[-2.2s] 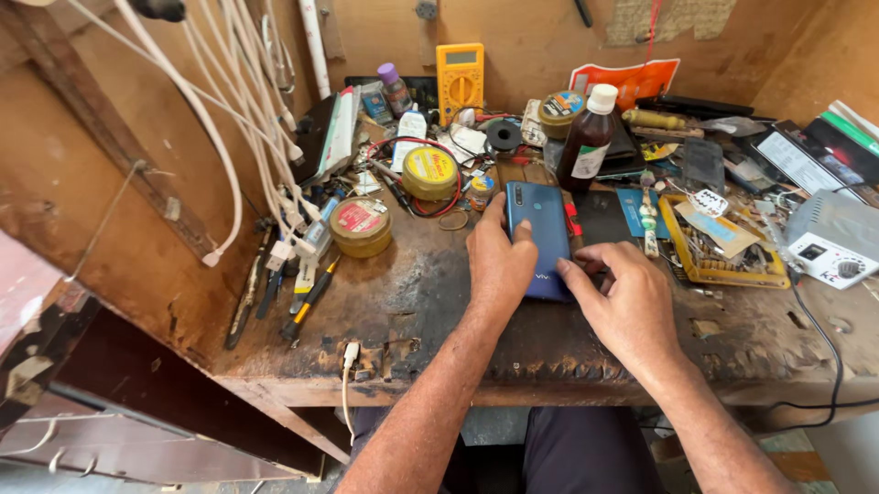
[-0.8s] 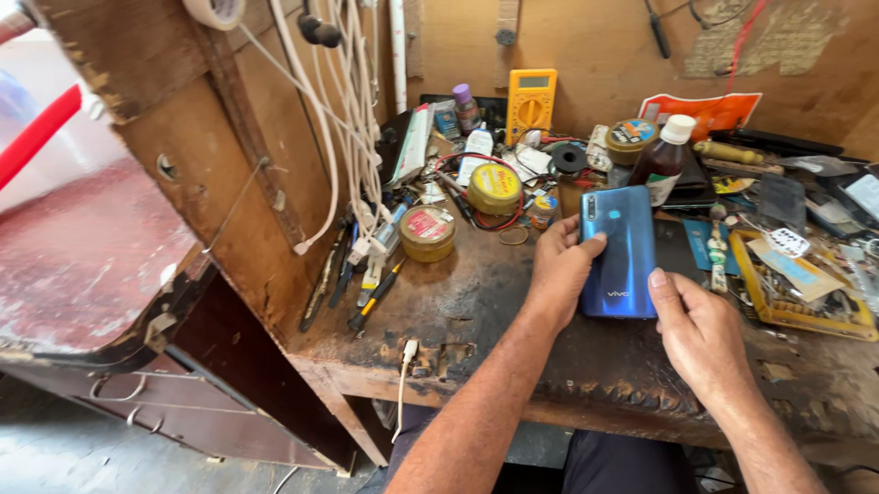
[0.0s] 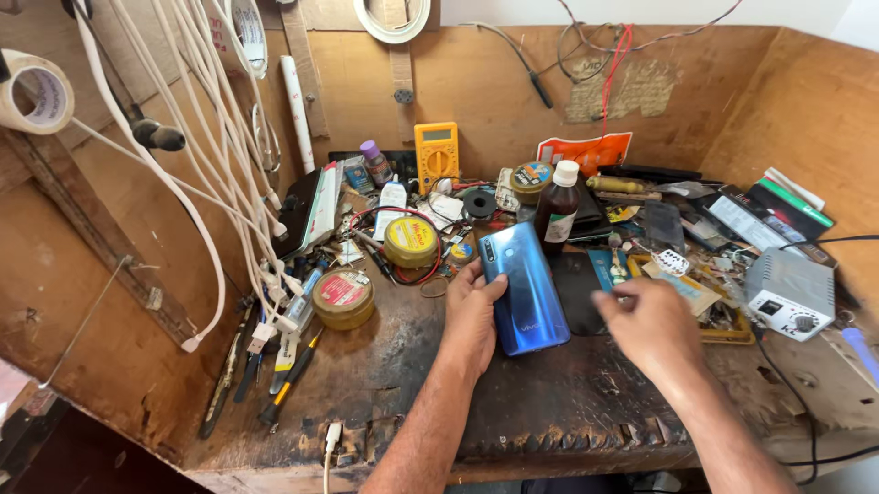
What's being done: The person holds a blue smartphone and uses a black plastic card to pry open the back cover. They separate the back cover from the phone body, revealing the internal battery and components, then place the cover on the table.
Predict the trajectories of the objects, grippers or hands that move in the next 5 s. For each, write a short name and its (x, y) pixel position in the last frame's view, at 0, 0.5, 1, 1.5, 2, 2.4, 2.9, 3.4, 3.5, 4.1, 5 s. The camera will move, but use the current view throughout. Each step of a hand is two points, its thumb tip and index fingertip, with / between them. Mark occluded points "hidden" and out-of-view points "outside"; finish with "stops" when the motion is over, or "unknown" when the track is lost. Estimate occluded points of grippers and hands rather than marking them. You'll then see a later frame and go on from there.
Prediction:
blue smartphone: (523, 288) (527, 295) (523, 293) (523, 292) (523, 294) (524, 294) (523, 294) (520, 295) (521, 295) (522, 295) (536, 318)
black plastic card: (578, 290) (578, 290) (587, 284) (652, 283) (625, 263) (625, 262) (624, 258) (612, 265) (609, 269) (628, 263) (641, 266)
left hand: (503, 278)/(498, 258) (505, 280)/(498, 260) (504, 279)/(496, 261) (503, 271)/(501, 253) (504, 271)/(501, 251) (506, 271)/(503, 251) (506, 271)/(505, 251) (503, 271)/(501, 249) (503, 271)/(500, 249) (505, 271)/(506, 249) (534, 290)/(518, 246)
right hand: (594, 294)/(615, 293) (558, 316)/(616, 308) (584, 309)/(628, 295) (606, 319)/(606, 315) (578, 307)/(576, 303) (575, 303)/(579, 304) (574, 305)/(572, 303) (570, 321)/(573, 322) (571, 324)/(575, 327) (572, 309)/(572, 306) (587, 310)/(588, 309)

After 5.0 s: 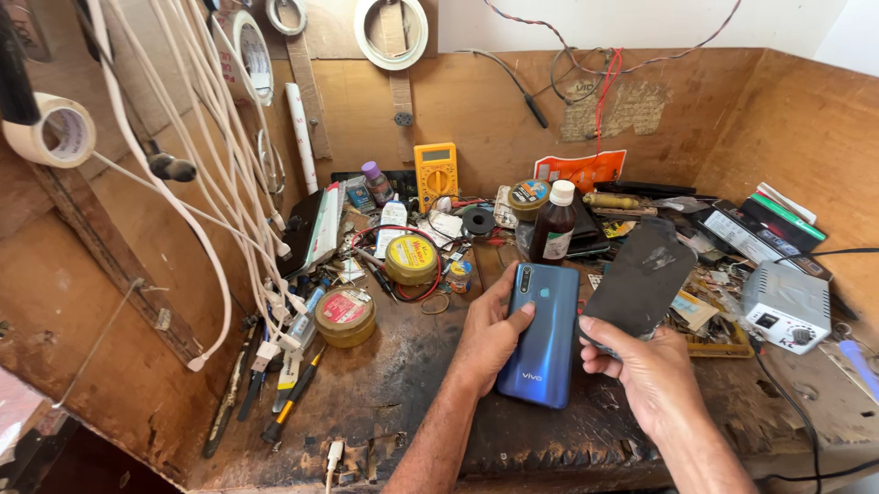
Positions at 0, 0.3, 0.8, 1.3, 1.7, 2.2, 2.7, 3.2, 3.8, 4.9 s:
blue smartphone: (538, 333) (538, 334) (541, 334) (546, 337) (549, 341) (551, 345) (550, 347) (542, 343) (547, 335) (564, 342)
black plastic card: (639, 281) (640, 282) (637, 276) (657, 276) (672, 271) (649, 244) (613, 237) (610, 249) (626, 233) (613, 226)
left hand: (535, 305)/(519, 263) (577, 334)/(524, 263) (582, 356)/(540, 268) (582, 361)/(528, 270) (586, 372)/(529, 272) (585, 378)/(534, 274) (581, 381)/(536, 279) (576, 362)/(526, 283) (576, 358)/(533, 263) (585, 377)/(561, 270)
right hand: (589, 324)/(590, 324) (589, 324)/(586, 319) (586, 322)/(589, 319) (593, 314)/(598, 313) (604, 296)/(609, 299) (605, 285)/(612, 286) (592, 288)/(608, 288) (596, 290)/(601, 295) (602, 288)/(609, 290) (597, 280)/(603, 281)

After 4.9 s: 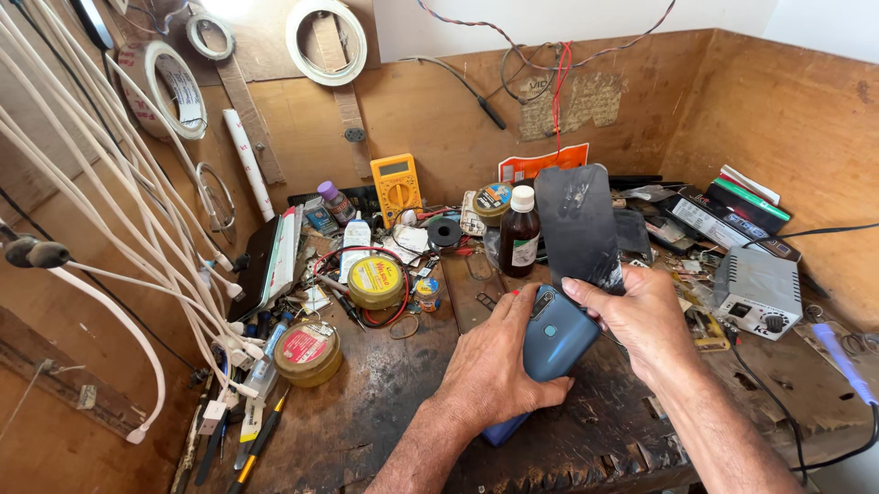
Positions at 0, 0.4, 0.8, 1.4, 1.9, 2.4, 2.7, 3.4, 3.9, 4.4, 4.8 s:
blue smartphone: (538, 358) (541, 359) (544, 358) (546, 360) (545, 363) (496, 359) (482, 344) (487, 360) (493, 369) stops
black plastic card: (578, 231) (573, 229) (592, 222) (585, 224) (574, 225) (575, 240) (599, 250) (575, 291) (538, 300) (553, 280) (547, 281)
left hand: (562, 393)/(529, 282) (563, 394)/(533, 285) (566, 395)/(538, 287) (568, 399)/(538, 288) (574, 411)/(545, 287) (476, 362)/(455, 297) (449, 311)/(435, 297) (446, 287)/(450, 314) (450, 288)/(453, 321) stops
right hand: (567, 288)/(574, 288) (569, 287)/(576, 290) (576, 278)/(582, 283) (570, 277)/(578, 283) (572, 279)/(574, 280) (562, 290)/(559, 289) (566, 310)/(563, 304) (567, 340)/(572, 344) (544, 346)/(554, 335) (550, 350)/(547, 338) (538, 348)/(538, 335)

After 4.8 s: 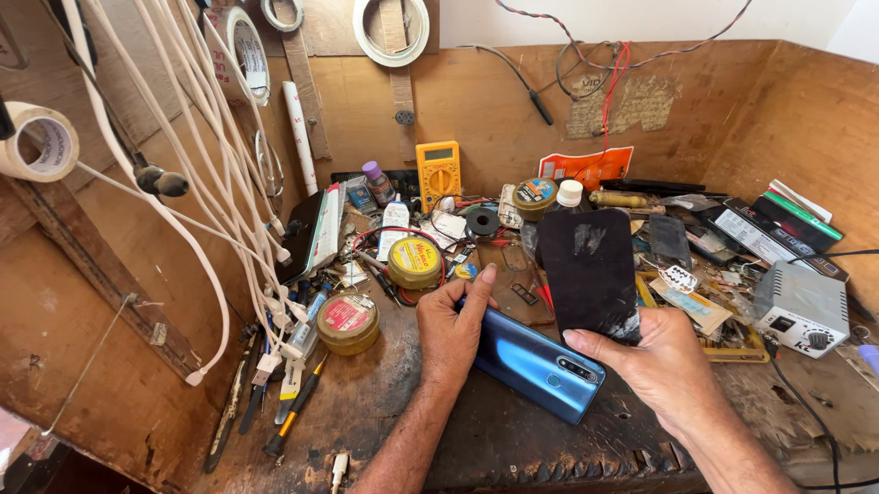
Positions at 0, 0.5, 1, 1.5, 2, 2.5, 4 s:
blue smartphone: (529, 361) (531, 365) (531, 367) (531, 343) (534, 338) (537, 339) (540, 321)
black plastic card: (588, 276) (572, 270) (544, 256) (518, 232) (509, 223) (498, 222) (570, 190)
left hand: (489, 272)/(493, 306) (491, 274)/(492, 310) (484, 269)/(495, 307) (481, 248)/(490, 271) (468, 246)/(487, 257) (469, 249)/(484, 268) (507, 279)/(500, 269)
right hand: (573, 341)/(573, 328) (553, 334)/(557, 314) (530, 323)/(534, 310) (514, 292)/(517, 277) (507, 284)/(510, 274) (498, 278)/(497, 269) (534, 246)/(537, 237)

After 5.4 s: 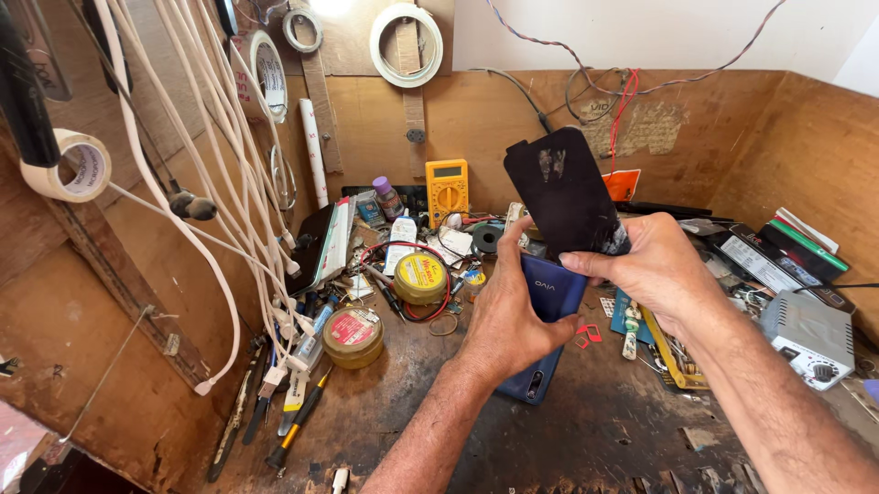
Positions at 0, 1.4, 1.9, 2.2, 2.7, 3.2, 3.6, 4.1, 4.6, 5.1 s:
blue smartphone: (540, 327) (518, 326) (528, 307) (558, 334) (515, 356) (499, 311) stops
black plastic card: (566, 196) (653, 287) (643, 299) stops
left hand: (573, 320)/(518, 213) (505, 285)/(491, 268) (481, 277)/(468, 257) (484, 293)/(501, 284) (491, 311)/(556, 337) (473, 295)/(508, 297) (482, 300)/(505, 292) (487, 304)/(503, 289) (495, 304)/(506, 286) (498, 302)/(505, 280)
right hand: (565, 264)/(569, 251) (661, 302)/(716, 272) (590, 349)/(579, 344) (612, 337)/(607, 325) (568, 284)/(559, 275) (517, 365)/(523, 350) (519, 376)/(525, 367) (517, 384)/(527, 364) (517, 382)/(528, 306) (522, 376)/(526, 312)

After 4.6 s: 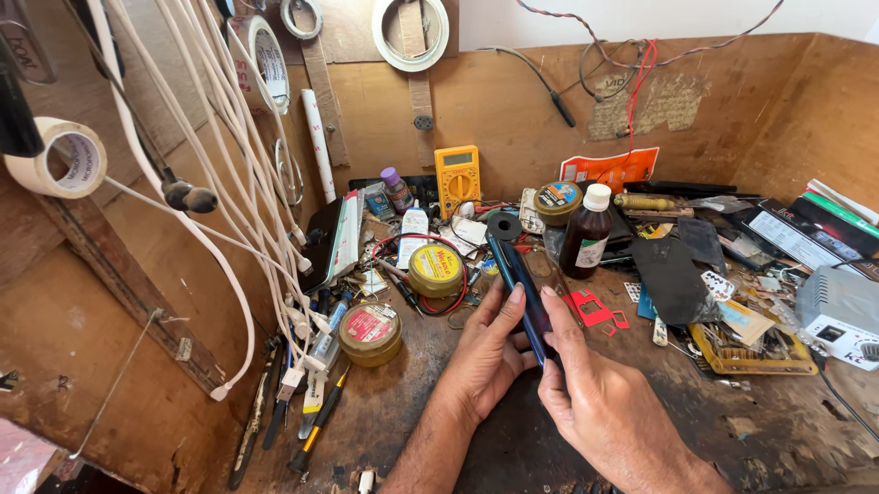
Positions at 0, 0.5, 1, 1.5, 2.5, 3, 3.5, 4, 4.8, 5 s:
left hand: (516, 292)/(525, 273) (519, 289)/(523, 267) (549, 328)/(520, 266) (545, 331)/(519, 269) (526, 313)/(531, 287) (526, 314)/(534, 289) (523, 313)/(535, 295) (517, 313)/(531, 293) (519, 315)/(535, 297) (519, 315)/(535, 299)
right hand: (544, 371)/(553, 292) (549, 364)/(551, 297) (560, 349)/(562, 288) (559, 352)/(561, 288) (573, 356)/(575, 336) (573, 356)/(579, 337) (574, 360)/(578, 333) (580, 363)/(580, 341) stops

